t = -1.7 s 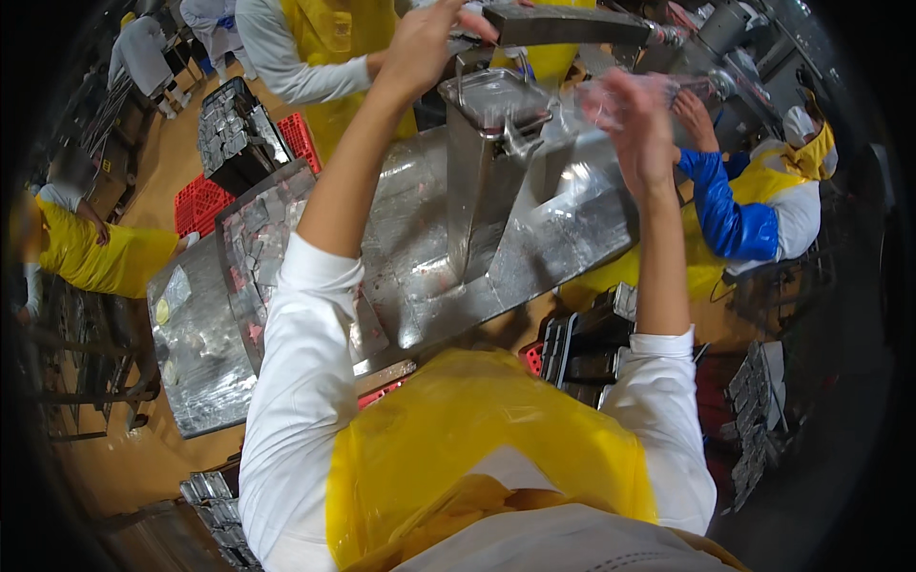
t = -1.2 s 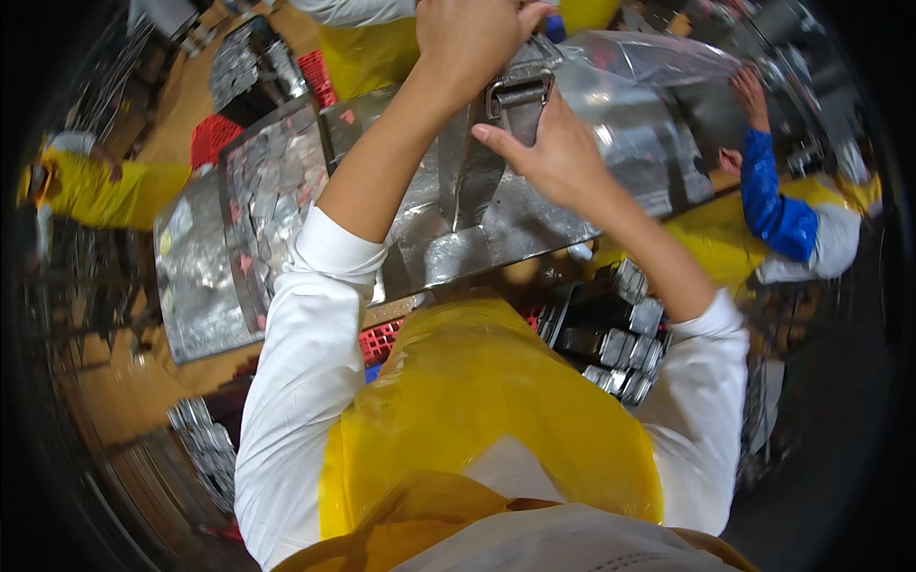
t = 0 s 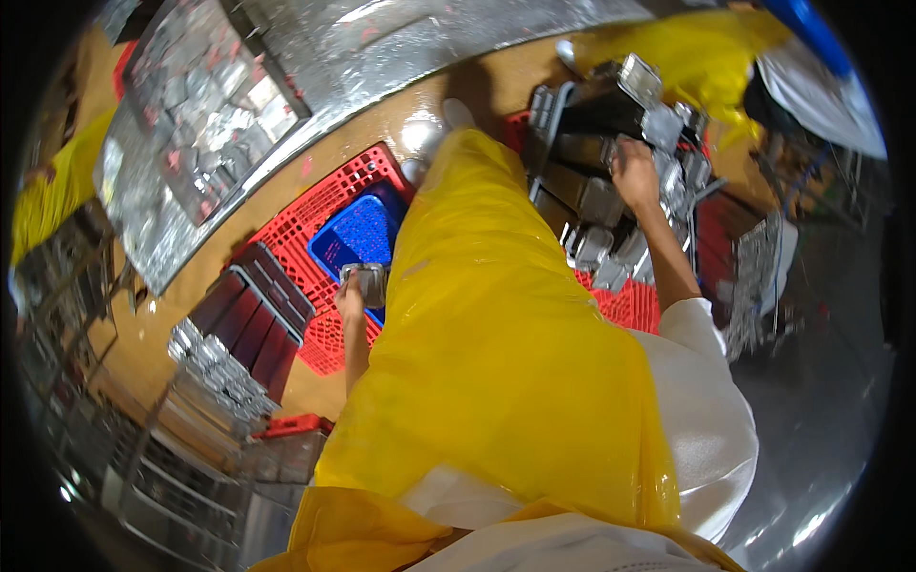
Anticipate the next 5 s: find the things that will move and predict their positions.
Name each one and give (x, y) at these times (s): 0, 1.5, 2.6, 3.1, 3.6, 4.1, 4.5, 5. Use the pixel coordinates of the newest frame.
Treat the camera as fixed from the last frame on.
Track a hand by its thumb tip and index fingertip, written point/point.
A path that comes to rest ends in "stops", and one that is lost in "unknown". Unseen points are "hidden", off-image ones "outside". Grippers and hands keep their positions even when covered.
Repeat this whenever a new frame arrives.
long rectangular steel mold: (372, 283) (358, 227) stops
long rectangular steel mold: (608, 160) (395, 21) hidden hidden hidden hidden hidden hidden
small square metal plate: hidden hidden hidden hidden hidden hidden (239, 83) outside
left hand: (352, 271)/(362, 278) (213, 191)/(202, 207) (260, 66)/(237, 88) (281, 99)/(266, 86) (299, 122)/(289, 101) (217, 129)/(234, 118) (280, 103)/(260, 78) outside
right hand: (614, 153)/(619, 140) outside unknown

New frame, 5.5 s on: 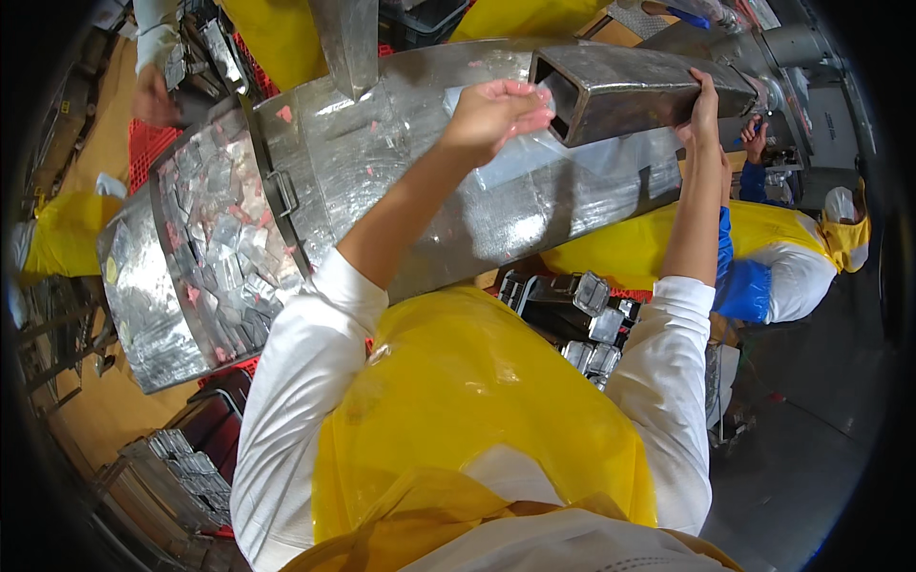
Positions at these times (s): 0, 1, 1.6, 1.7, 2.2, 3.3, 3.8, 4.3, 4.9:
long rectangular steel mold: (637, 94) (668, 85) (605, 89) (584, 93) (468, 132) (412, 152) (437, 218) (452, 203) (460, 163)
plastic bag of pink meat: hidden hidden hidden hidden (741, 96) (649, 52) (461, 148) (542, 117) (544, 139)
left hand: (540, 95)/(534, 97) (588, 53)/(588, 56) (491, 64)/(503, 74) (440, 76)/(455, 83) (190, 231)/(211, 217) (214, 300)/(233, 272) (438, 319)/(370, 228) (547, 65)/(534, 86) outside
right hand: (691, 70)/(681, 82) (724, 116)/(711, 114) (744, 114)/(727, 113) (741, 111)/(720, 112) (694, 98)/(665, 79) (673, 61)/(627, 20) (484, 256)/(472, 110) (521, 184)/(560, 68) (645, 138)/(617, 105)

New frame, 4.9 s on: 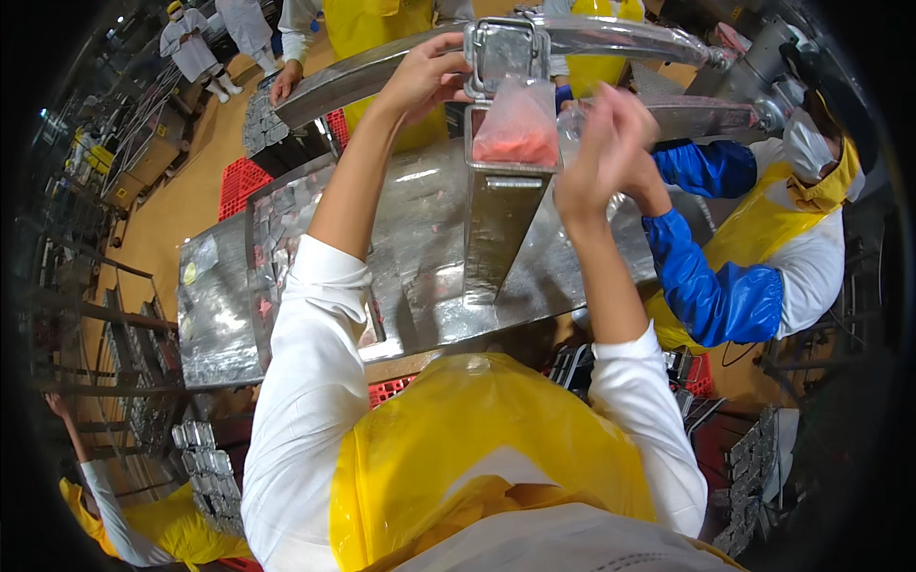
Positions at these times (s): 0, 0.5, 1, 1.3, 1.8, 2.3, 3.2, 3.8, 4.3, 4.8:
long rectangular steel mold: (501, 207) (499, 220) (490, 210) (496, 217) (490, 233) (468, 283) (357, 502) (391, 508) stops
long rectangular steel mold: hidden hidden hidden hidden hidden hidden hidden (602, 399) (618, 395) (453, 261)
plastic bag of pink meat: (515, 132) (484, 148) (494, 144) (496, 153) hidden hidden hidden hidden hidden hidden
left hand: (467, 62)/(476, 45) (488, 32)/(496, 47) (484, 50)/(480, 64) (455, 102)/(472, 109) (567, 118)/(518, 119) (502, 263)/(431, 267) (343, 506)/(347, 519) (384, 534)/(391, 545) (449, 353)/(462, 354) (270, 331)/(276, 325)
right hand: (563, 111)/(561, 109) (469, 152)/(493, 135) (538, 125)/(549, 119) (607, 171)/(604, 150) (517, 248)/(503, 211) (487, 333)/(479, 303) (571, 379)/(574, 371) (636, 389)/(632, 403) (810, 359)/(796, 333) (590, 176)/(571, 162)

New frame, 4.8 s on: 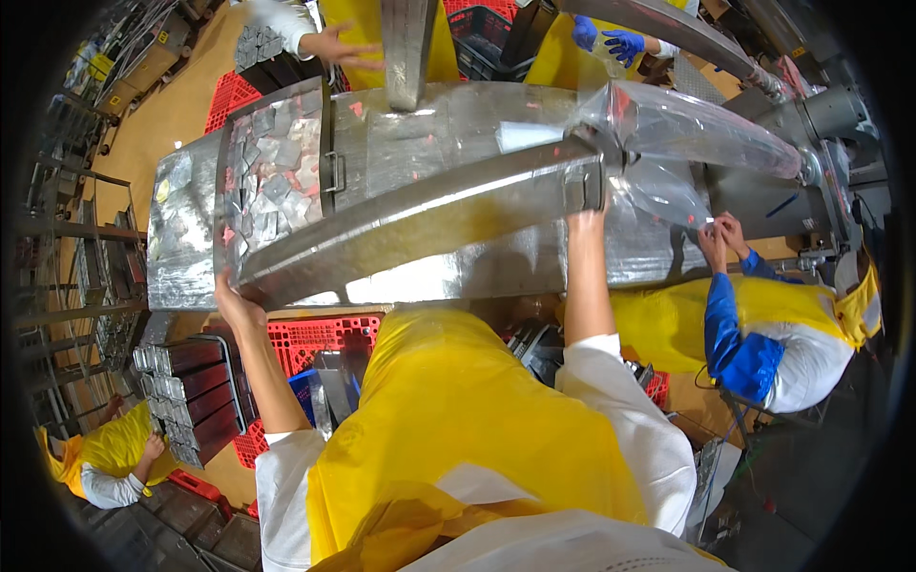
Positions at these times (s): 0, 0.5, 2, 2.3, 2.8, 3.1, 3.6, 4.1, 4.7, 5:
long rectangular steel mold: (422, 222) (627, 125) (685, 152) (683, 149) (681, 146) (663, 136) (571, 126) (451, 159) (452, 166) (467, 167)
small square metal plate: hidden hidden (494, 124) (587, 128) (611, 132) hidden hidden hidden hidden hidden
plastic bag of pink meat: hidden hidden hidden hidden hidden hidden (779, 152) (699, 111) (659, 92) (544, 32)
left hand: (223, 269)/(231, 262) (500, 155)/(478, 94) (454, 128)/(466, 127) (579, 129)/(569, 133) (624, 81)/(610, 95) (587, 83)/(589, 90) (411, 87)/(433, 92) (198, 189)/(220, 178) (235, 227)/(259, 215) (376, 245)/(366, 185)
right hand: (598, 160)/(580, 139) (714, 143)/(696, 117) (725, 120)/(711, 123) (722, 118)/(710, 120) (739, 124)/(724, 139) (730, 141)/(713, 159) (756, 158)/(727, 155) (677, 131)/(635, 107) (667, 90)/(633, 69) (516, 124)/(570, 29)

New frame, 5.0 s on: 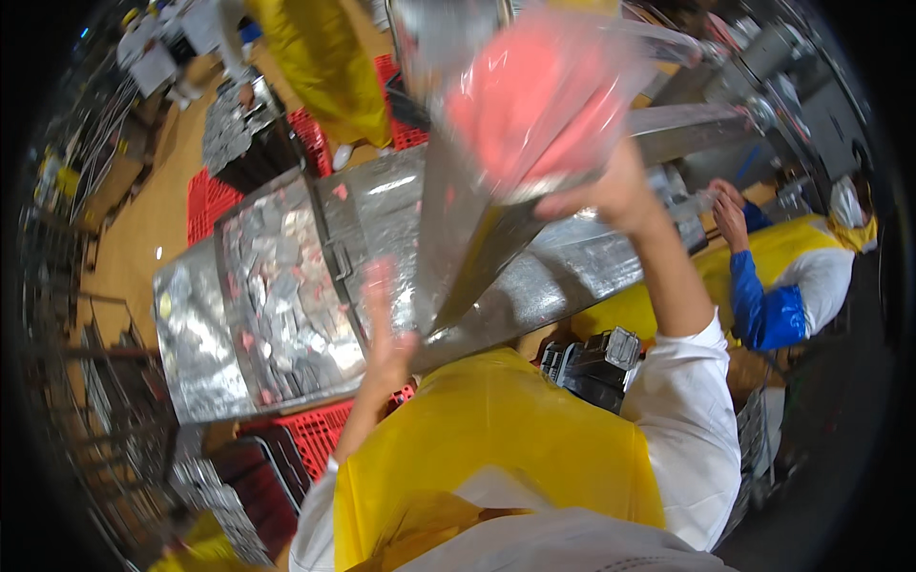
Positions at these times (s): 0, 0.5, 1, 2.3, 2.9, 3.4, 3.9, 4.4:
long rectangular steel mold: (472, 229) (452, 241) (459, 237) (490, 217) (383, 414) (379, 527) (433, 500) hidden
plastic bag of pink meat: (537, 103) (505, 162) (457, 175) hidden hidden hidden hidden hidden
left hand: (417, 325)/(389, 271) (506, 156)/(486, 149) (443, 135)/(443, 135) (554, 127)/(518, 116) (391, 537)/(376, 556) (382, 534)/(390, 549) (453, 547)/(460, 552) (421, 412)/(424, 404)
right hand: (536, 196)/(554, 92) (487, 229)/(494, 157) (466, 144)/(520, 87) (476, 258)/(544, 182) (399, 418)/(351, 404) (414, 450)/(399, 438) (624, 416)/(629, 430) (641, 475)/(631, 472)

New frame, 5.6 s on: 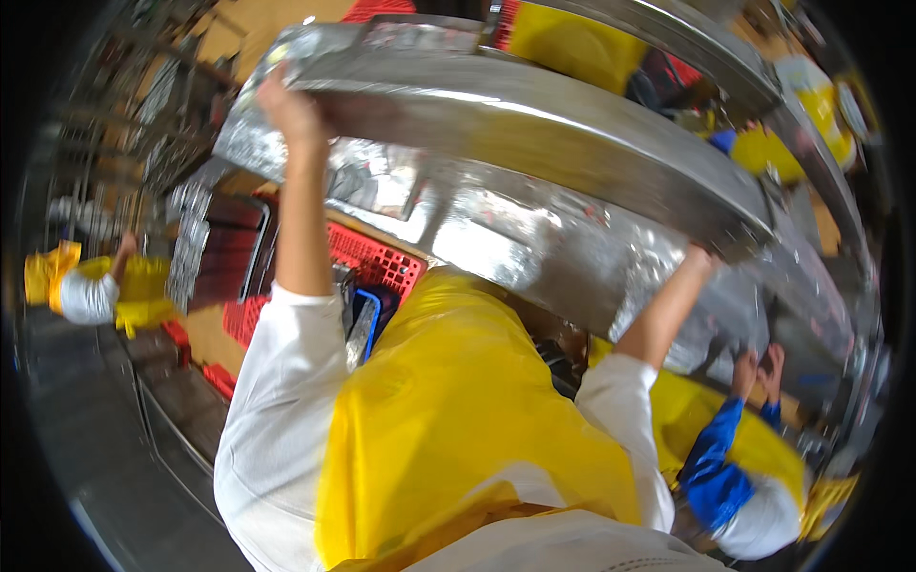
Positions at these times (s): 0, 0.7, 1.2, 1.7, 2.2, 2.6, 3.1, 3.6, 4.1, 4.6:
long rectangular steel mold: (537, 136) (785, 275) (771, 264) (765, 255) (772, 270) (777, 267) (768, 265) (750, 258) (765, 268) (741, 232)
small square metal plate: hidden hidden hidden (425, 155) (404, 113) (702, 197) (709, 195) (694, 205) (699, 215) hidden
left hand: (290, 75)/(299, 62) (383, 140)/(354, 133) (385, 117)/(371, 101) (414, 165)/(428, 148) (392, 103)/(385, 109) (692, 196)/(687, 200) (717, 205)/(685, 204) (706, 206)/(677, 205) (520, 187)/(504, 139) (650, 101)/(653, 120)
right hand: (743, 227)/(737, 200) (818, 335)/(796, 322) (820, 283)/(807, 278) (820, 270)/(805, 263) (828, 289)/(814, 282) (827, 282)/(814, 279) (827, 283)/(811, 277) (823, 285)/(810, 276) (830, 296)/(814, 290) (807, 327)/(793, 320)

